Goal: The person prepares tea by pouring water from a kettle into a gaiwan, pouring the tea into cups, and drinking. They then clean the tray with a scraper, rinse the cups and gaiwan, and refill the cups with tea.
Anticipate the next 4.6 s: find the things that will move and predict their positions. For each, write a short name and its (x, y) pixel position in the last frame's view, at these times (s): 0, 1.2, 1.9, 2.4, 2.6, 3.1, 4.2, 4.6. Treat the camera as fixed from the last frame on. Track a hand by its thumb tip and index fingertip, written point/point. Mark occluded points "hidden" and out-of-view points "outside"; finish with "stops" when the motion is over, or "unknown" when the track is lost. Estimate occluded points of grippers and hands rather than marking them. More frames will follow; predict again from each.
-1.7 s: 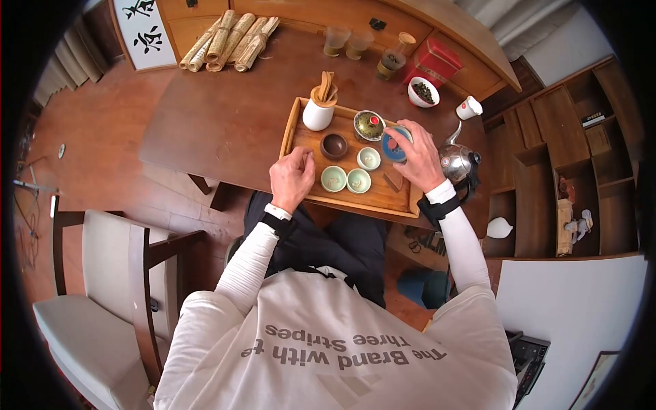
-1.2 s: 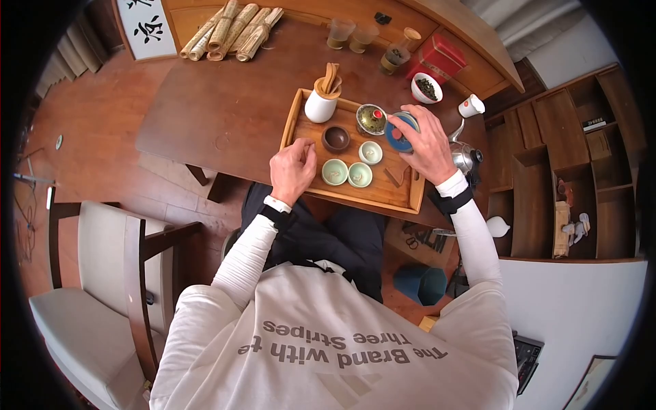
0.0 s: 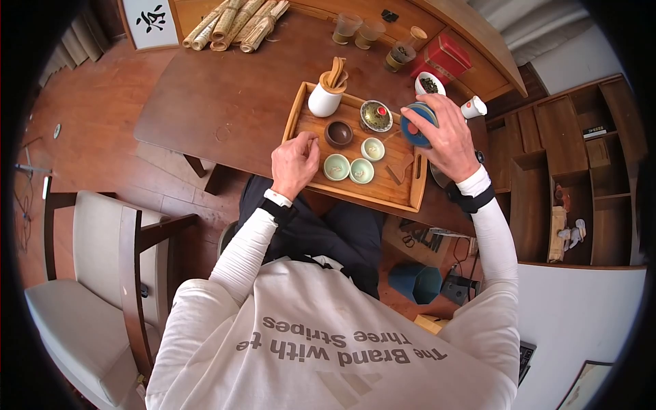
blue ceramic teapot: (417, 124) (401, 143) (383, 162) (392, 158) (394, 157) (378, 163) (346, 158) (352, 154)
blue teapot lid with red knob: (413, 126) (400, 140) (379, 164) (388, 160) (391, 159) (375, 165) (343, 159) (350, 157)
right hand: (423, 139)/(408, 110) (399, 158)/(394, 127) (389, 168)/(370, 154) (392, 163)/(377, 149) (395, 162)/(379, 147) (386, 171)/(365, 154) (353, 163)/(331, 151) (355, 159)/(337, 148)

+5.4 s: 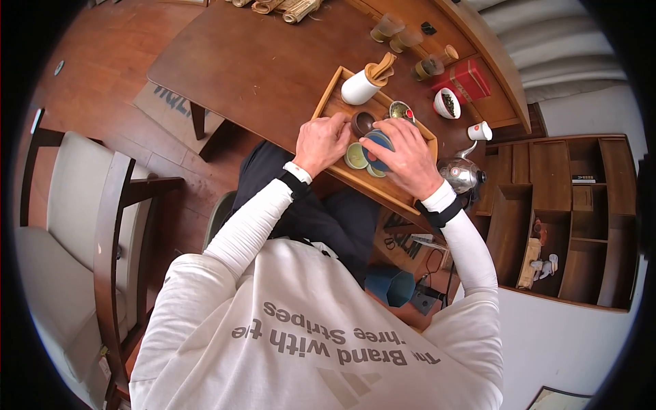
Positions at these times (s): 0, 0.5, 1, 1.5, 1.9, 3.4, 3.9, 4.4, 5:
blue ceramic teapot: (378, 151) (380, 149) (392, 118) (389, 112) (401, 106) (390, 112) (389, 112) (401, 113) (454, 132)
blue teapot lid with red knob: (375, 152) (377, 151) (391, 117) (386, 112) (398, 105) (387, 112) (386, 112) (399, 111) (464, 126)
right hand: (384, 155)/(368, 142) (385, 157)/(370, 140) (396, 137)/(382, 105) (397, 123)/(378, 100) (404, 115)/(389, 91) (396, 122)/(379, 103) (396, 123)/(380, 103) (401, 130)/(392, 101) (448, 131)/(470, 114)

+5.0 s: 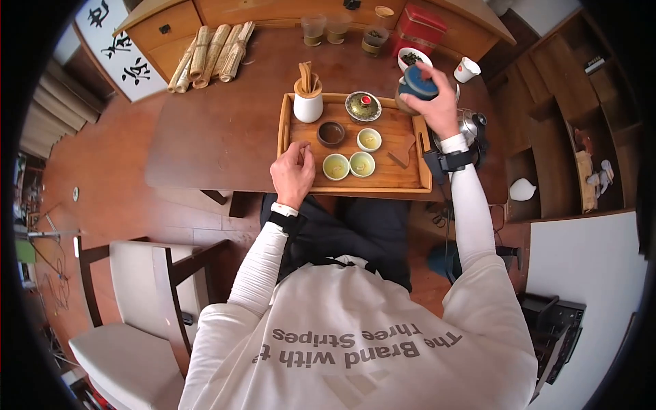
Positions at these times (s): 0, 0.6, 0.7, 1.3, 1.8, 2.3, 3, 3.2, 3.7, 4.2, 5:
blue ceramic teapot: (414, 92) (403, 107) stops
blue teapot lid with red knob: (420, 81) (408, 100) stops
pale green teacup: (335, 166) (335, 166) (335, 166) (335, 166) (335, 166) (335, 166) (339, 165) (338, 165) (337, 156) (367, 88) (374, 79)
left hand: (309, 147)/(307, 146) (309, 147)/(308, 146) (309, 146)/(308, 145) (340, 181)/(330, 154) (319, 141)/(313, 127) (331, 148)/(316, 126) (347, 179)/(337, 155) (345, 178)/(336, 155) (348, 168)/(334, 143) (378, 105)/(365, 71) (382, 99)/(376, 62)
right hand: (405, 97)/(417, 64) (392, 116)/(412, 85) (394, 122)/(414, 86) (409, 160)/(411, 171) (393, 141)/(396, 135) (377, 161)/(393, 132) (366, 176)/(380, 138) (401, 151)/(411, 143) (418, 155)/(425, 161) stops

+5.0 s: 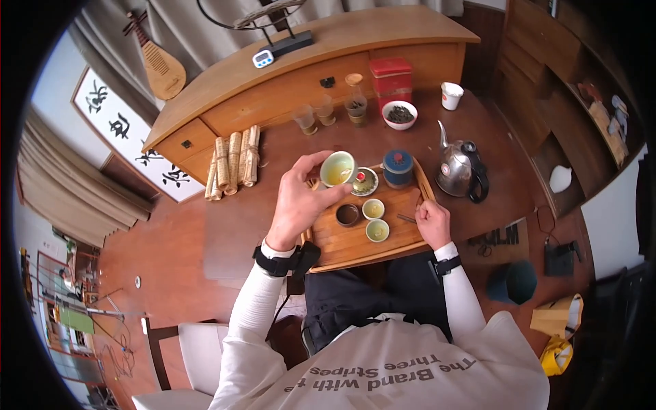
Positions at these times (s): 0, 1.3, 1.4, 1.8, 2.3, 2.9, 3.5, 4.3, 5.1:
blue teapot lid with red knob: (398, 161) (398, 161) (398, 161) (398, 161) (398, 161) (398, 161) (394, 161) (408, 225) (408, 225)
pale green teacup: (338, 170) (347, 239) (348, 238) (348, 240) (348, 240) (347, 239) (343, 240) (374, 172) (406, 143)
left hand: (346, 188)/(333, 156) (354, 251)/(341, 232) (355, 250)/(341, 231) (355, 251)/(340, 233) (356, 250)/(341, 233) (356, 248)/(341, 232) (355, 247)/(338, 230) (382, 183)/(365, 163) (395, 155)/(406, 143)
right hand: (419, 211)/(425, 213) (418, 210)/(425, 213) (419, 209)/(426, 213) (418, 209)/(426, 213) (416, 208)/(425, 213) (410, 185)/(424, 189) (393, 161)/(398, 154) (407, 227)/(413, 222) (415, 216)/(421, 224)

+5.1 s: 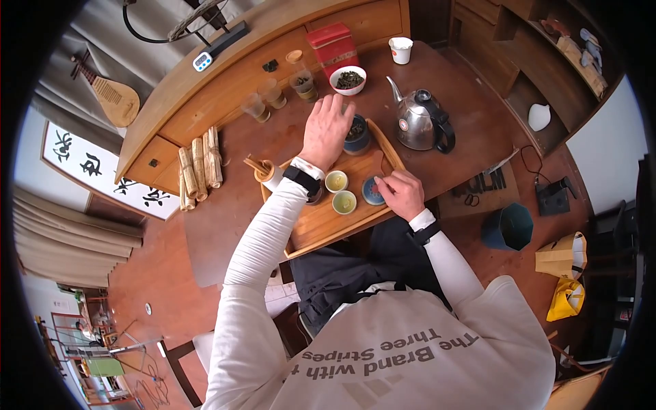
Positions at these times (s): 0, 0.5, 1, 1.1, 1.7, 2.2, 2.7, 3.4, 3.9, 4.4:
pale green teacup: (337, 107) (354, 79) (327, 134) (319, 165) (308, 219) (314, 223) stops
dark brown teacup: (315, 195) (315, 195) (315, 195) (315, 195) (315, 195) (310, 195) (306, 192) (353, 125) (345, 112) (305, 193)
left hand: (341, 122)/(349, 106) (344, 96)/(358, 78) (338, 145)/(321, 120) (331, 176)/(311, 155) (323, 218)/(295, 203) (323, 203)/(301, 187) (321, 197)/(298, 183) (348, 135)/(345, 108) (340, 122)/(349, 97) (320, 197)/(298, 184)

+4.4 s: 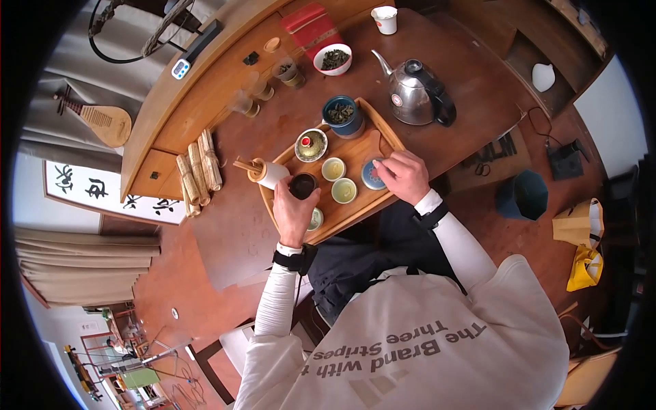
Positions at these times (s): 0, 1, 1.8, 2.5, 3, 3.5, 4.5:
pale green teacup: (343, 191) (343, 191) (329, 107) (330, 120) (330, 130) (345, 201) (348, 202)
left hand: (317, 190)/(292, 178) (353, 199)/(334, 185) (335, 118)/(322, 94) (321, 98)/(333, 74) (340, 140)/(322, 118) (354, 210)/(336, 194) (292, 211)/(272, 206)
right hand: (377, 165)/(386, 169) (378, 165)/(387, 170) (379, 163)/(388, 170) (379, 165)/(387, 170) (379, 165)/(387, 170) (375, 166)/(382, 166) (337, 185)/(333, 161)

